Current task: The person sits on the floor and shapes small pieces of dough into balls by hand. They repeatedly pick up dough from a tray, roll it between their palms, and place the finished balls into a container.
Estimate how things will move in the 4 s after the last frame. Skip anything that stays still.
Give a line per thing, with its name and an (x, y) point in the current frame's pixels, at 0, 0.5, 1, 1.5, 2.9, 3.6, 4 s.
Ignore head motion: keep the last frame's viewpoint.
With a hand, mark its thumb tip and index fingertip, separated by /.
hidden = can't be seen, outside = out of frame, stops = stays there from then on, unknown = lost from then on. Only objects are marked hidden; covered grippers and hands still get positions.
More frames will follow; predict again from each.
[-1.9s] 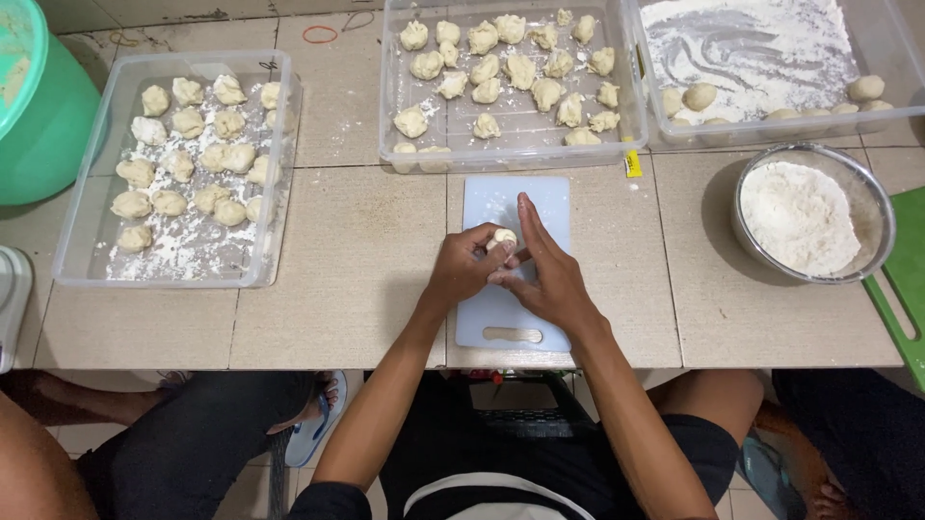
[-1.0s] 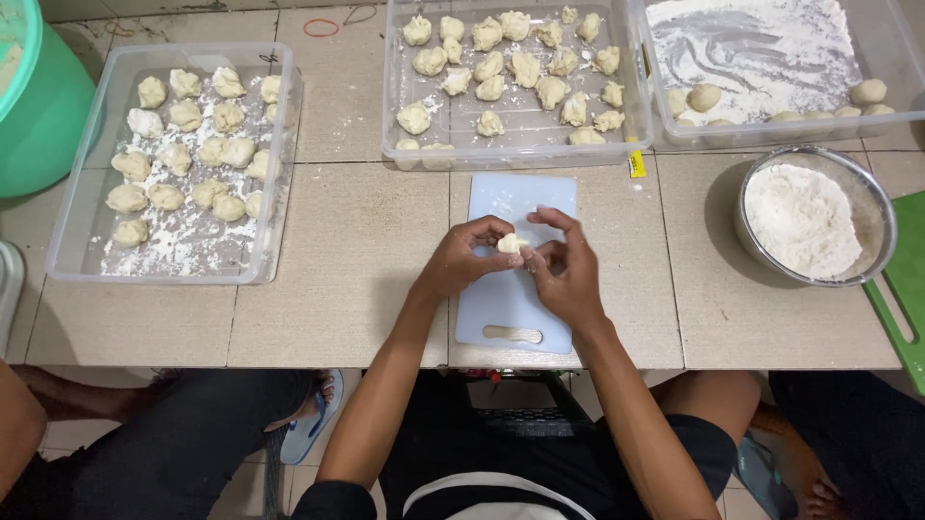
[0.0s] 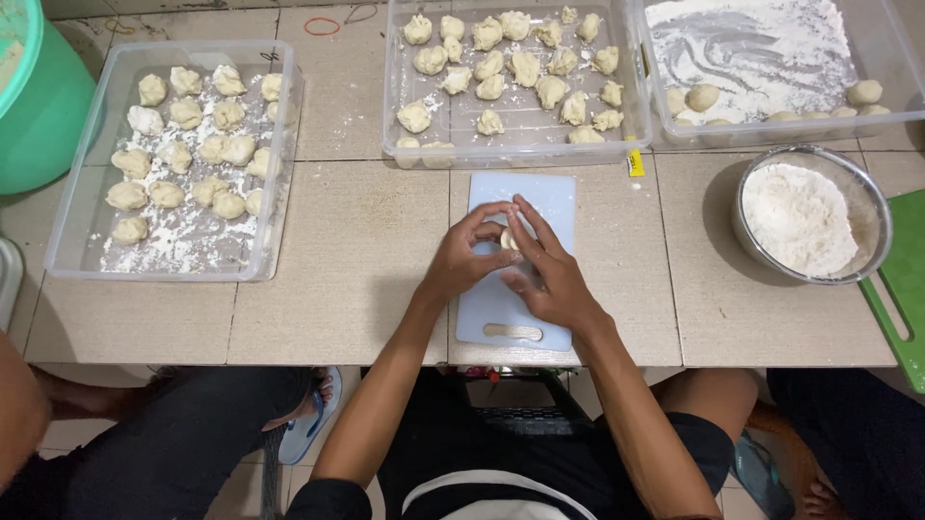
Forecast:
small round dough ball: (509, 240) (526, 250) (520, 250) (528, 248) (501, 239) (515, 253) (508, 249)
left hand: (522, 261)/(515, 209) (507, 253)/(524, 244) (528, 256)/(534, 232) (506, 248)/(519, 238) (518, 245)/(526, 250) (500, 238)/(507, 244) (529, 249)/(520, 259)
right hand: (499, 273)/(508, 211) (528, 245)/(517, 237) (513, 274)/(531, 196) (524, 246)/(515, 237) (507, 272)/(504, 216) (512, 258)/(508, 244) (501, 270)/(500, 221)

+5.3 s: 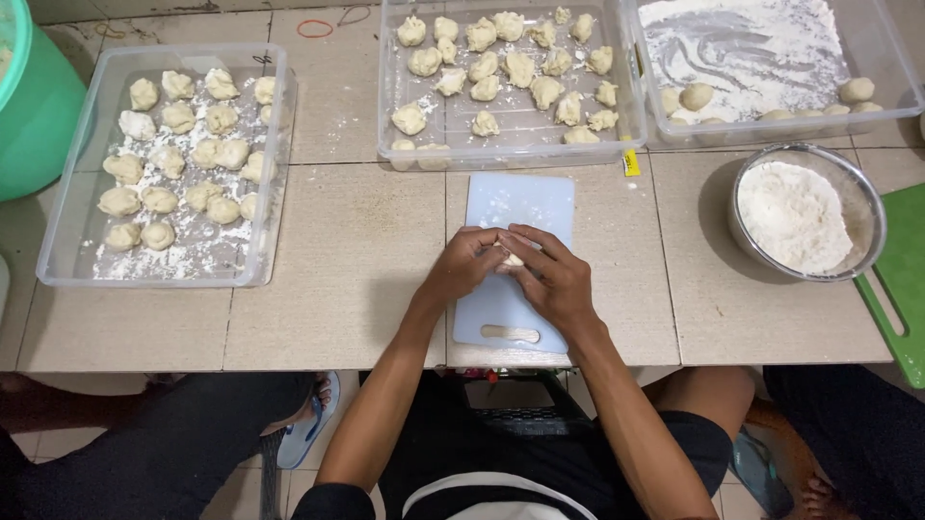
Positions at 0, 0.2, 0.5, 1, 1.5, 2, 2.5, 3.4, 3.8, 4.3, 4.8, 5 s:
small round dough ball: (510, 256) (514, 255) (504, 256) (544, 235) (684, 199) (822, 163) (813, 172) (505, 220) (505, 220) (498, 224) (498, 230) (501, 232)
left hand: (513, 252)/(530, 251) (497, 256)/(508, 240) (522, 262)/(517, 258) (505, 259)/(496, 198) (525, 253)/(527, 215) (519, 257)/(527, 224) (521, 257)/(530, 230) (509, 242)/(494, 203) (485, 226)/(497, 202) (497, 235)/(496, 206) (501, 246)/(501, 196) (507, 241)/(510, 204)
right hand: (500, 266)/(501, 238) (507, 259)/(509, 242) (501, 270)/(506, 216) (549, 237)/(545, 225) (761, 212)/(763, 200) (841, 170)/(833, 162) (829, 158)/(818, 148) (518, 209)/(514, 199) (509, 219)/(503, 197) (511, 217)/(499, 216) (504, 226)/(508, 224) (514, 217)/(511, 236)

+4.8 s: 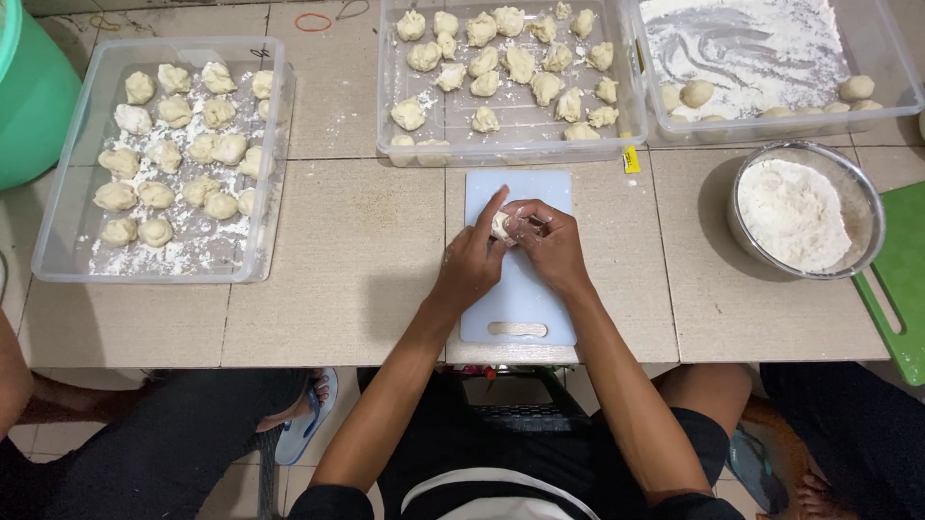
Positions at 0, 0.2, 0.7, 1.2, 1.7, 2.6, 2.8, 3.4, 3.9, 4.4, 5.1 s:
small round dough ball: (500, 225) (503, 227) (510, 222) (503, 223) (514, 220) (505, 224) (501, 223) (541, 196) (575, 173) (649, 137) (734, 97)
left hand: (503, 241)/(503, 190) (509, 236)/(512, 198) (518, 235)/(515, 204) (515, 242)/(502, 204) (514, 241)/(516, 211) (513, 241)/(504, 211) (506, 236)/(500, 210) (521, 236)/(512, 214) (512, 225)/(510, 200) (489, 216)/(496, 200) (486, 214)/(497, 203)
right hand: (506, 221)/(509, 219) (516, 211)/(512, 231) (527, 210)/(515, 225) (518, 213)/(506, 216) (524, 206)/(514, 226) (526, 199)/(496, 237) (510, 215)/(496, 231) (505, 218)/(507, 209) (575, 178)/(569, 169) (760, 92)/(739, 80) (691, 5)/outside

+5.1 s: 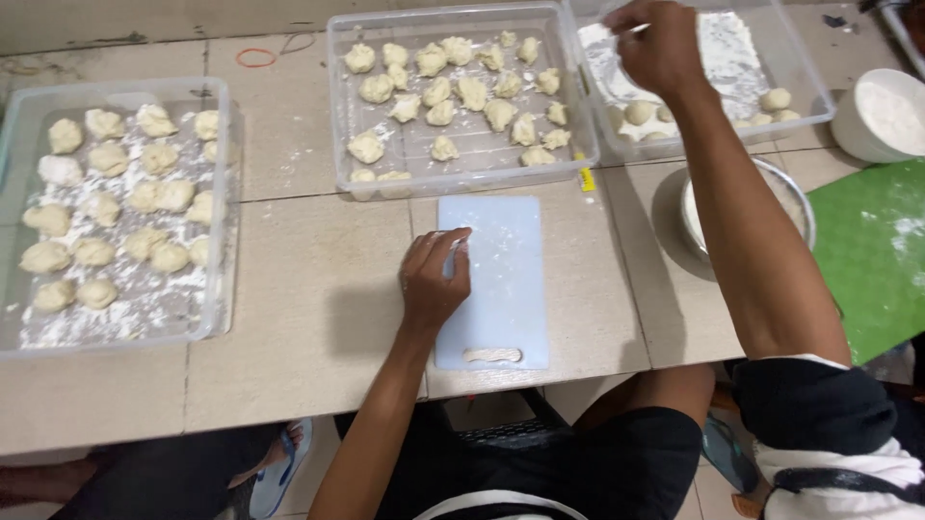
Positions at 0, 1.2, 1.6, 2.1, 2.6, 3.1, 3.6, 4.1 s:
small flattened dough piece: hidden (722, 140) (745, 157) (773, 176) (635, 162) (496, 231) (494, 232) (485, 236)
left hand: (457, 244)/(467, 232) (467, 247)/(477, 238) (476, 252)/(483, 243) (473, 255)/(482, 243) (471, 254)/(480, 236) (495, 246)/(499, 215) (483, 229)/(502, 211) (483, 237)/(468, 237)
right hand: (629, 33)/(605, 24) (691, 161)/(695, 141) (714, 209)/(715, 202) (787, 187)/(778, 164) (633, 187)/(632, 149) (496, 234)/(485, 222) (503, 227)/(501, 214) (489, 238)/(478, 219)

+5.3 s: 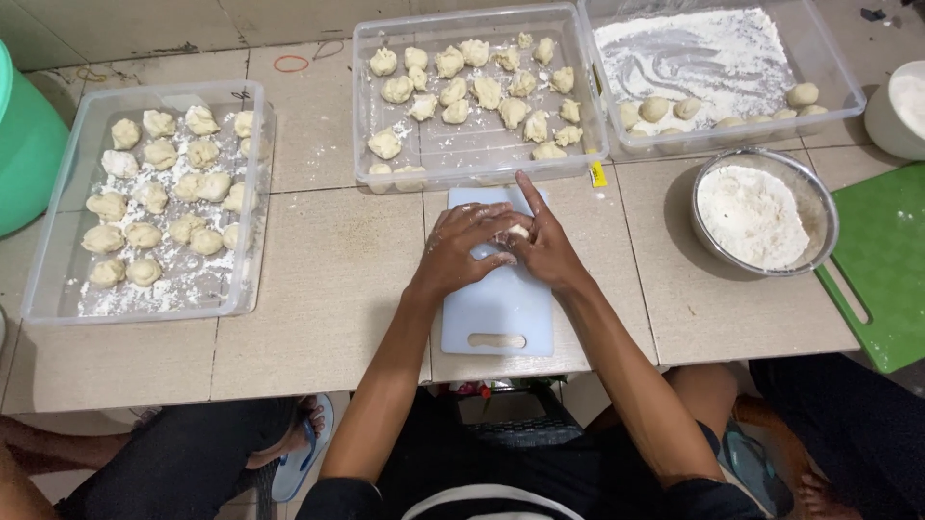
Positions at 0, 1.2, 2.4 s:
small flattened dough piece: (517, 231) (494, 222) (493, 233)
left hand: (513, 256)/(514, 224) (485, 223)/(495, 213) (486, 219)/(476, 246)
right hand: (513, 240)/(525, 177) (513, 210)/(488, 223) (486, 247)/(486, 219)

